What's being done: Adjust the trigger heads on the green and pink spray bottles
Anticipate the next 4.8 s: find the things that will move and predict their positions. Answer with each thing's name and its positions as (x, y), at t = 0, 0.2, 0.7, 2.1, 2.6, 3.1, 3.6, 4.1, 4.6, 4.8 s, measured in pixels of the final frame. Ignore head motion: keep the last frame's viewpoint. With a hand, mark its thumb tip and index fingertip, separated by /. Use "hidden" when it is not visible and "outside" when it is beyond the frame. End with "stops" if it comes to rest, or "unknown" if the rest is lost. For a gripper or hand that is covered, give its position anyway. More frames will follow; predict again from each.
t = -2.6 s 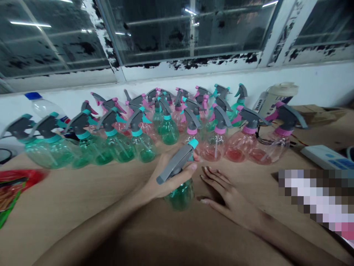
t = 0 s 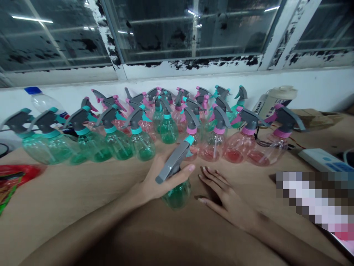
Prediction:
green spray bottle: (177, 178) (176, 178) (176, 184) (163, 155) (163, 135) stops
pink spray bottle: (192, 132) (192, 132) (192, 132) (192, 132) (192, 132) (192, 132) (192, 132) (192, 133) (187, 170) (183, 175)

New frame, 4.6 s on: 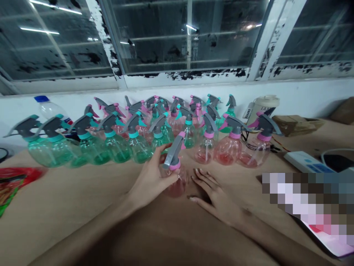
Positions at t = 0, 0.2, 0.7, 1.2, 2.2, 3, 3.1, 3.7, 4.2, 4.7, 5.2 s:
pink spray bottle: (175, 168) (172, 172) stops
left hand: (177, 171)/(173, 146) (179, 175)/(173, 151) (183, 163)/(181, 141) (177, 165)/(185, 154) (178, 164)/(186, 157) (179, 166)/(184, 162) (180, 167)/(181, 165) (185, 162)/(187, 161) (186, 164)/(188, 156) (181, 164)/(186, 158) (179, 167)/(186, 162)

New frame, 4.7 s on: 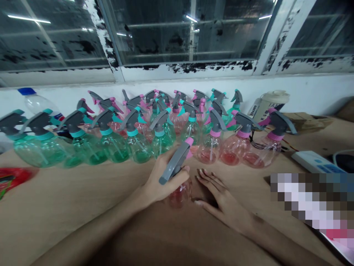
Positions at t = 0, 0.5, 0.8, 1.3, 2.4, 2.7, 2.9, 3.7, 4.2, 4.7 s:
pink spray bottle: (178, 177) (177, 179) (175, 181) (176, 182) (179, 182) (179, 181) (179, 183) (190, 158) (190, 155) (188, 140)
left hand: (187, 167)/(192, 160) (184, 170)/(192, 164) (184, 171)/(190, 170) (186, 168)/(196, 159) unknown
right hand: (199, 202)/(197, 178) (200, 202)/(198, 177) (200, 201)/(198, 177) (199, 202)/(198, 176) (199, 202)/(197, 176) (200, 202)/(197, 175) (200, 202)/(198, 176) (198, 199)/(201, 171) (199, 199)/(200, 172) (198, 200)/(198, 174)

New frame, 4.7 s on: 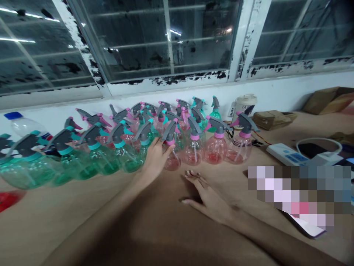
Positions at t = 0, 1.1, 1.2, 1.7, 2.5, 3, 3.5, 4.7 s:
pink spray bottle: (194, 142) (194, 141) (193, 141) (197, 154) (156, 203) (162, 185) stops
left hand: (173, 144)/(170, 143) (181, 178)/(180, 161) (182, 174)/(180, 157) (181, 177)/(182, 162) (166, 186)/(166, 175) (168, 176)/(175, 168) (174, 170)/(173, 168) (175, 169)/(176, 176)
right hand: (186, 201)/(186, 177) (191, 148)/(198, 136) (191, 147)/(197, 137) (190, 164)/(202, 148) (161, 253)/(166, 189) (192, 193)/(188, 173) (193, 193)/(191, 174) (194, 193)/(192, 174)

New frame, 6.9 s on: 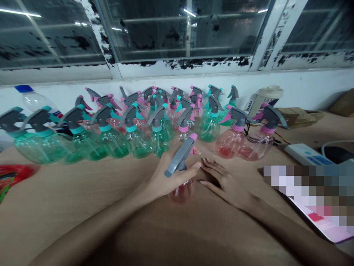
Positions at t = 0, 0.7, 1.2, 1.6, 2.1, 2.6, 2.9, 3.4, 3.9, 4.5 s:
pink spray bottle: (181, 171) (179, 172) (182, 172) (184, 172) (207, 168) (209, 139) (209, 133) stops
pink spray bottle: (234, 134) (234, 134) (234, 134) (234, 134) (234, 134) (234, 134) (234, 134) (235, 132) (235, 134) (236, 162)
left hand: (198, 164)/(197, 158) (196, 163)/(195, 148) unknown
right hand: (204, 183)/(200, 165) (203, 183)/(201, 165) (204, 183)/(200, 166) (197, 204)/(197, 173) (199, 191)/(205, 168) (203, 154)/(215, 140) (203, 147)/(215, 132) (235, 141)/(240, 136) (236, 136)/(240, 129) (228, 175)/(236, 161)

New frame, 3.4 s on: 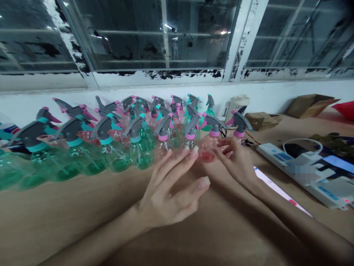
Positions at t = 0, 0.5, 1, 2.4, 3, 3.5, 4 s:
pink spray bottle: (212, 139) (213, 141) (213, 169) (159, 196) (154, 186) (154, 186) hidden
left hand: (193, 190)/(207, 174) (180, 200)/(190, 187) (213, 184)/(196, 148) (166, 184)/(169, 185) (163, 175)/(161, 180) (166, 170)/(165, 178) unknown
right hand: (212, 148)/(218, 142) (214, 142)/(218, 135) (208, 182)/(215, 168) (204, 202)/(198, 175) (189, 205)/(183, 183) (190, 204)/(183, 183) (188, 211)/(186, 176)

